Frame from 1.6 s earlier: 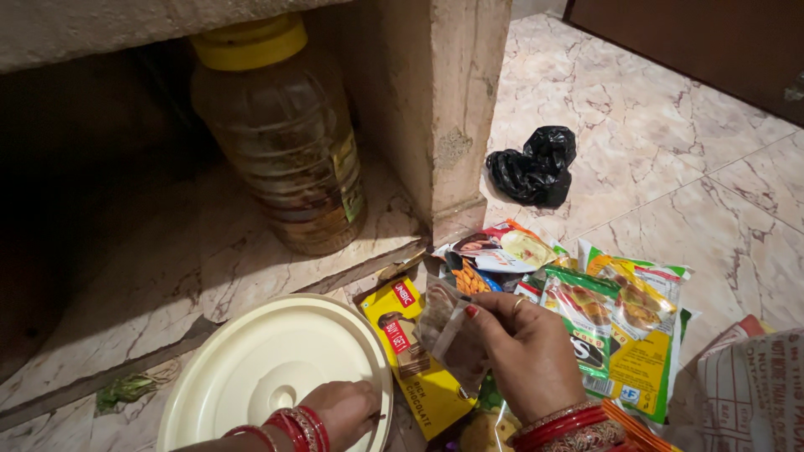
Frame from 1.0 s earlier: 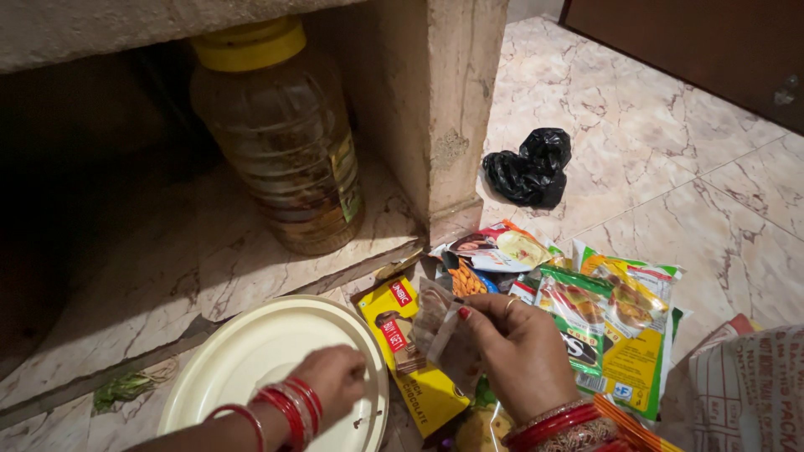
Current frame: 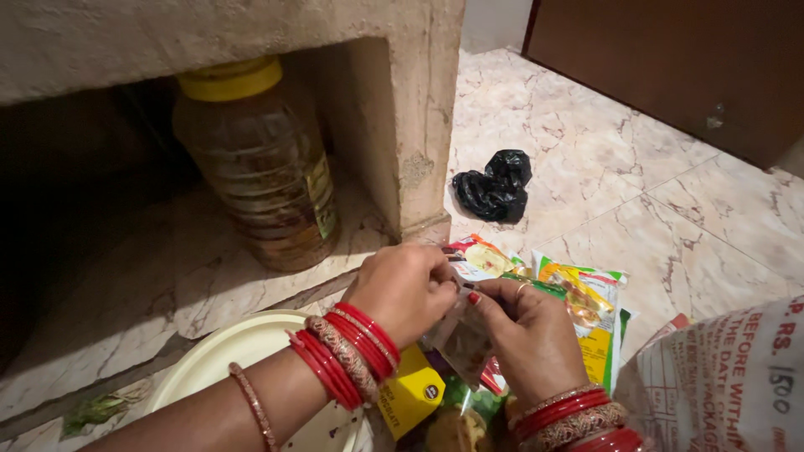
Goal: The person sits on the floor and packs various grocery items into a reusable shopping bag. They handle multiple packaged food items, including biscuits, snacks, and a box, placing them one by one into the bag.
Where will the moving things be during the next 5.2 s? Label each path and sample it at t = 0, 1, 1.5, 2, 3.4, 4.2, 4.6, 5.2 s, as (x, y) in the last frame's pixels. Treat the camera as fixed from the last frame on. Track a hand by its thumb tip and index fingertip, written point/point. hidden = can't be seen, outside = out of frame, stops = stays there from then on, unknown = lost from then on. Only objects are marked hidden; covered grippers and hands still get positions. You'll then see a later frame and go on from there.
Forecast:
small clear spice pouch: (461, 336) (451, 348) (450, 350) (448, 334) (439, 326) (427, 336) (428, 335) (432, 340)
left hand: (451, 287)/(445, 282) (424, 315)/(414, 310) (446, 289)/(428, 289) (445, 265)/(444, 257) (349, 380)/(347, 371) (333, 436)/(340, 422) (313, 419)/(337, 399) (426, 290)/(421, 280)
right hand: (478, 299)/(470, 295) (458, 310)/(452, 310) (465, 308)/(457, 307) (473, 305)/(466, 302) (467, 308)/(460, 301) (453, 317)/(445, 312) stops

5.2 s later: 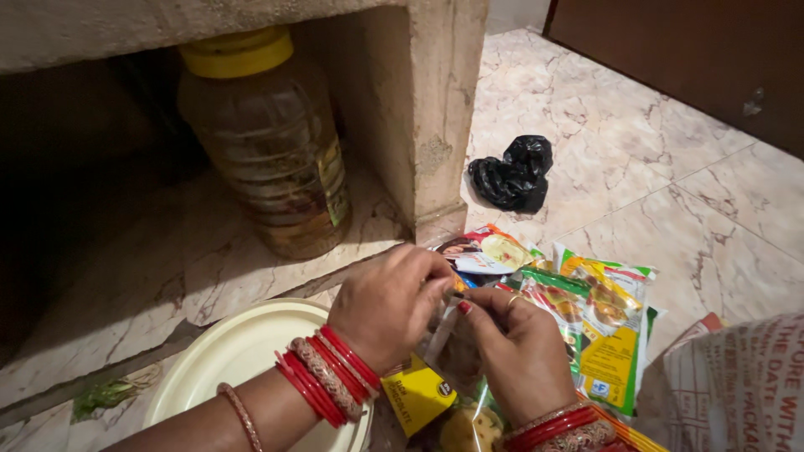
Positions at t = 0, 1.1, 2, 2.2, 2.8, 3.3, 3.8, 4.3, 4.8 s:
small clear spice pouch: (450, 339) (443, 334) (432, 340) (432, 342) (429, 342) (431, 339) (449, 331) (477, 329) (571, 311)
left hand: (445, 286)/(440, 276) (374, 344)/(369, 346) (322, 450)/(325, 446) (316, 412)/(318, 408) (302, 437)/(303, 437) (318, 407)/(319, 404) (435, 279)/(424, 273) (465, 284)/(458, 277) (576, 286)/(560, 255)
right hand: (471, 312)/(458, 304) (468, 314)/(458, 311) (455, 324)/(445, 319) (453, 322)/(444, 318) (452, 325)/(445, 320) (456, 322)/(446, 319) (473, 305)/(465, 300) (490, 297)/(477, 294) (602, 287)/(585, 276)

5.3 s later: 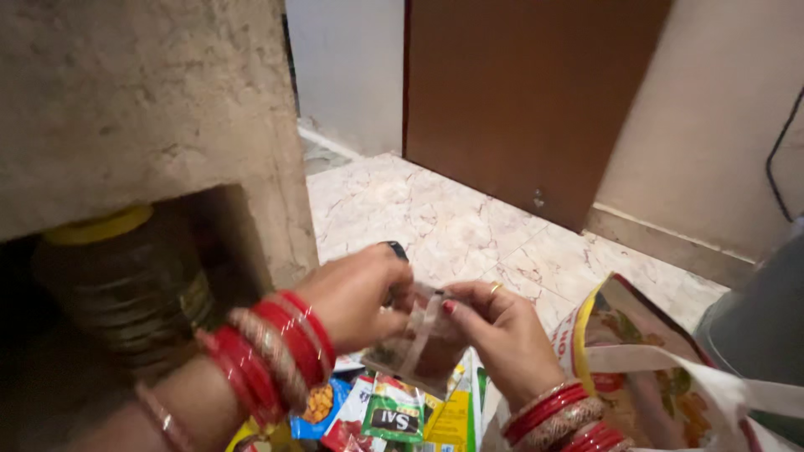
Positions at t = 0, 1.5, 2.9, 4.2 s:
small clear spice pouch: (420, 339) (461, 301) (194, 389) (232, 370)
left hand: (406, 326)/(404, 304) (452, 278)/(447, 272) (168, 378)/(175, 372) (435, 270)/(437, 250)
right hand: (448, 306)/(440, 292) (466, 313)/(463, 301) (368, 378)/(364, 365) (512, 281)/(465, 295)

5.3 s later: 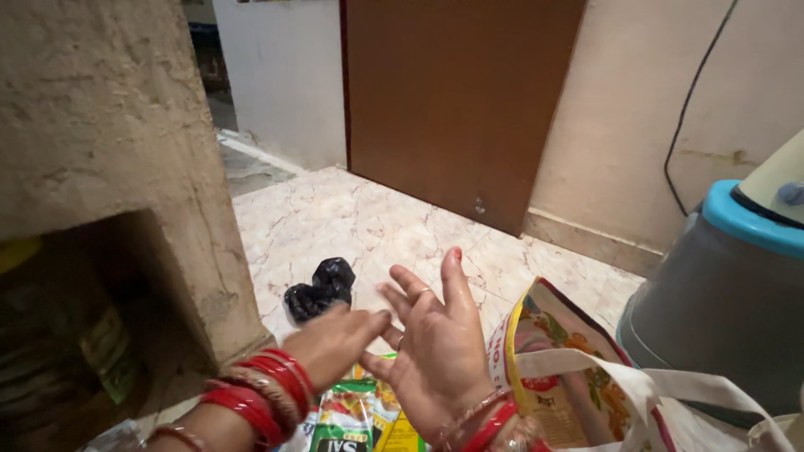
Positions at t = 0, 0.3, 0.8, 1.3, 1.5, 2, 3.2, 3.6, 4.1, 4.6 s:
printed reusable shopping bag: (572, 377) (572, 377) (572, 377) (578, 411) (569, 401) (576, 410) (558, 377) (560, 388) (556, 404) (540, 419)
left hand: (383, 312)/(367, 295) (360, 322)/(345, 284) (481, 282)/(451, 275) (525, 311)/(463, 310) (525, 366)/(465, 318) (455, 345)/(452, 345) (457, 334)/(445, 331) (476, 316)/(441, 285) (501, 285)/(489, 318) (413, 388)/(404, 377)
right hand: (460, 257)/(393, 273) (434, 237)/(471, 192) (606, 369)/(616, 304) (607, 419)/(610, 385) (635, 424)/(615, 393) (656, 369)/(654, 366) (620, 321)/(624, 319) (575, 328)/(590, 285) (500, 339)/(514, 335) (500, 385)/(500, 331)

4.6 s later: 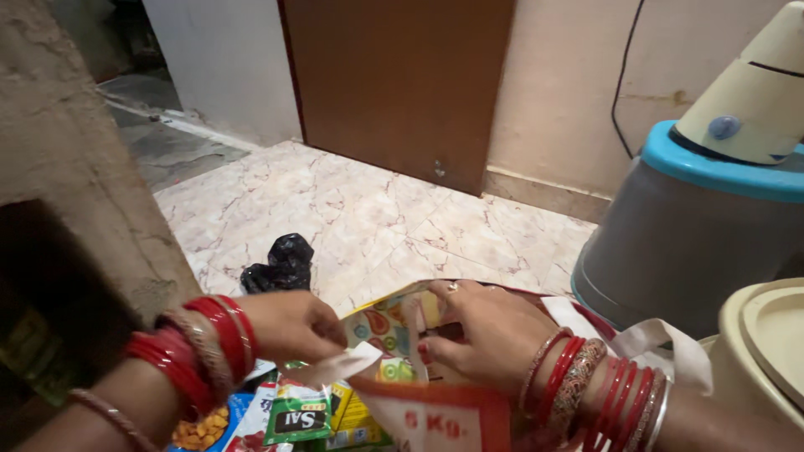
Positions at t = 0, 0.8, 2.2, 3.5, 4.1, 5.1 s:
printed reusable shopping bag: (465, 377) (485, 353) stops
green Sai spice packet: (300, 404) (300, 404) (297, 398) (269, 214) (446, 227) (446, 384)
left hand: (347, 359)/(343, 349) (291, 304)/(294, 304) (287, 389)/(264, 370) (257, 195)/(257, 199) (432, 215)/(435, 201) (359, 295)/(350, 311)
right hand: (428, 348)/(433, 293) (384, 306)/(385, 279) (346, 347)/(335, 306) (425, 274)/(411, 260) (476, 223)/(457, 220) (460, 390)/(463, 344)

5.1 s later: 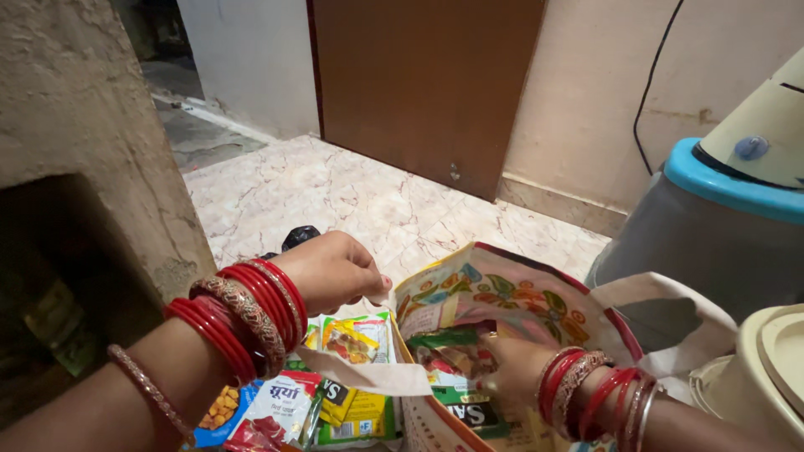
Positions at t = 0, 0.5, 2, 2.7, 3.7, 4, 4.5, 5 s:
green Sai spice packet: (460, 380) (436, 370) (453, 383) stops
red and white Surya spice packet: (273, 414) (273, 414) (287, 381) (313, 100) (535, 354) (502, 390) (489, 369) (502, 391)
left hand: (384, 285)/(374, 300) (380, 288)/(369, 305) (277, 386)/(258, 372) (310, 96)/(307, 96) (404, 279)/(377, 235) (385, 280)/(379, 246) (384, 277)/(378, 251) (331, 274)/(328, 265)
right hand: (474, 387)/(477, 343) (468, 445)/(427, 376) (455, 276)/(455, 261) (511, 201)/(498, 207) (517, 328)/(515, 308) (508, 389)/(511, 359) (482, 435)/(485, 392) (470, 346)/(464, 322)

